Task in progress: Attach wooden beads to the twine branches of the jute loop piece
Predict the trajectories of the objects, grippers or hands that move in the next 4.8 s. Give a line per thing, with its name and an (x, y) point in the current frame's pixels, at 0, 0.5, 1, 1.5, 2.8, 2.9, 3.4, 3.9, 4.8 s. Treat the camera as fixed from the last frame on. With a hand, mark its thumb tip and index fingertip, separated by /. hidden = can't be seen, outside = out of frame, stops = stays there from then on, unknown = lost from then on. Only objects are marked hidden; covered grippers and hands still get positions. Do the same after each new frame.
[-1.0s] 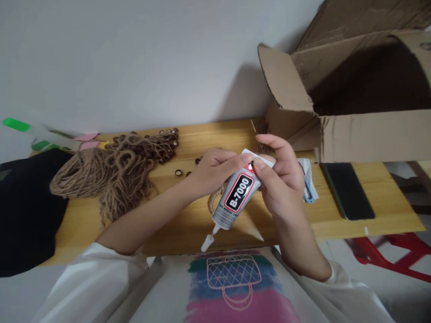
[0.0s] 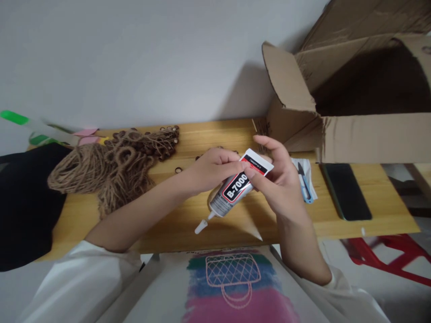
B-7000 glue tube: (237, 186) (241, 180) (242, 189) (244, 189) (257, 174) (257, 172) (259, 171) (258, 166) (256, 168)
small white glue cap: (201, 227) (202, 209) (200, 209) (199, 212) (212, 188) (213, 186) (215, 183) (174, 142) (181, 153)
left hand: (249, 165)/(238, 180) (260, 175)/(249, 189) (255, 196)/(240, 201) (255, 202)/(244, 202) (219, 181)/(216, 190) (219, 188)/(216, 190) (215, 185)/(214, 187) (177, 146)/(174, 148) (190, 178)/(191, 171)
right hand: (244, 169)/(255, 139) (257, 162)/(259, 142) (254, 167)/(243, 149) (258, 166)/(243, 152) (268, 152)/(253, 147) (268, 152)/(253, 147) (271, 151)/(257, 147) (266, 151)/(255, 148) (262, 152)/(251, 148)

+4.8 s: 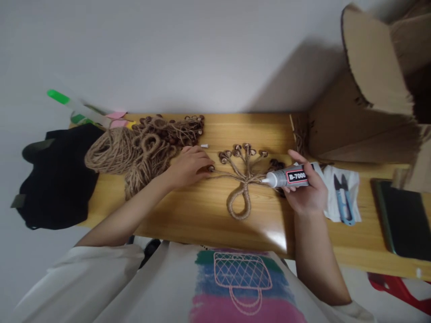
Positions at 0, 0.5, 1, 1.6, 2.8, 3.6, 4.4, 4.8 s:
B-7000 glue tube: (293, 177) (277, 173) (230, 166) (246, 166) (273, 177) (261, 186) (255, 186) (253, 186)
dark brown wooden bead: (211, 168) (210, 168) (211, 166) (198, 177) (223, 182) stops
left hand: (211, 174)/(213, 167) (213, 174)/(213, 169) (212, 172)/(213, 167) (204, 180)/(205, 175) (230, 186)/(231, 180) (232, 190)/(232, 180) stops
right hand: (306, 160)/(289, 153) (282, 150)/(266, 148) (216, 149)/(210, 157) (234, 148)/(222, 154) (285, 159)/(273, 158) (271, 172)/(262, 171) (267, 174)/(255, 171) (265, 176)/(253, 173)

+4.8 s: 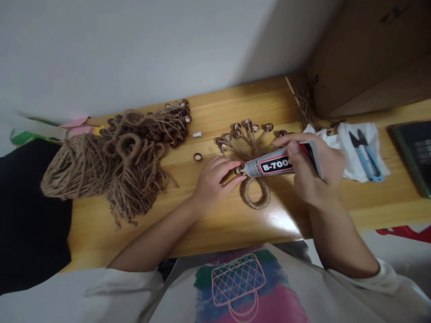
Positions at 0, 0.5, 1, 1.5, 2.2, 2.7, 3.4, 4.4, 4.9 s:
right hand: (292, 145)/(273, 146) (290, 147)/(273, 148) (288, 147)/(274, 148) (287, 149)/(273, 150) (287, 148)/(272, 150) (284, 150)/(271, 151) (289, 148)/(274, 151) (285, 149)/(274, 153) (284, 150)/(271, 152)

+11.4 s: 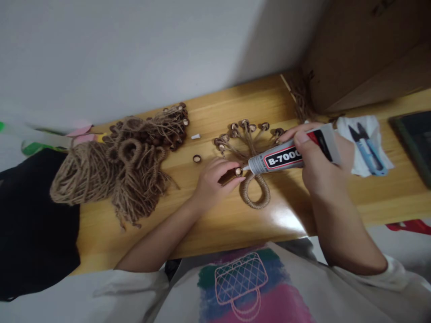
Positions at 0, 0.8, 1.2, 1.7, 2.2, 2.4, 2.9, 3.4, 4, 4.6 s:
B-7000 glue tube: (288, 155) (284, 143) (264, 150) (245, 147) (251, 154) (249, 159) (252, 169) (258, 172) (261, 174) (262, 174)
small white glue cap: (196, 136) (196, 136) (196, 136) (196, 136) (196, 136) (196, 136) (196, 136) (238, 109) (248, 142) (247, 148)
dark brown wooden bead: (238, 171) (236, 171) (237, 171) (251, 166) (256, 170) (256, 176) (260, 184) (264, 192) (266, 194) (267, 196)
left hand: (246, 178)/(242, 168) (242, 175)/(241, 168) (243, 178)/(242, 166) (260, 173)/(257, 159) (265, 178)/(261, 164) (264, 183)/(262, 171) (266, 194)/(265, 183) (271, 197)/(269, 188) stops
right hand: (296, 134)/(283, 141) (299, 119)/(285, 131) (279, 131)/(271, 144) (259, 137)/(252, 129) (297, 129)/(283, 143) (235, 114)/(236, 120) (196, 135)/(197, 134) (230, 105)/(238, 116) (245, 141)/(248, 143) (245, 148)/(248, 147)

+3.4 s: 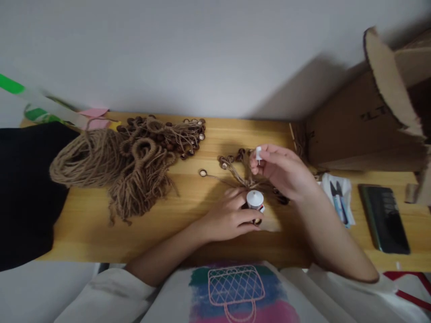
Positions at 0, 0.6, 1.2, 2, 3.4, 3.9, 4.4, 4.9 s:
B-7000 glue tube: (255, 202) (257, 204) (257, 204) (257, 204) (256, 203) (255, 200) (252, 198) (286, 182)
small white glue cap: (259, 154) (259, 182) (257, 186) (254, 188) (252, 188) (248, 179) (244, 177) (322, 149)
right hand: (255, 152)/(256, 158) (259, 183)/(258, 182) (257, 187)/(258, 185) (255, 191)/(253, 188) (254, 190)/(250, 189) (265, 183)/(259, 178) (249, 200)/(251, 182) (291, 172)/(301, 158)

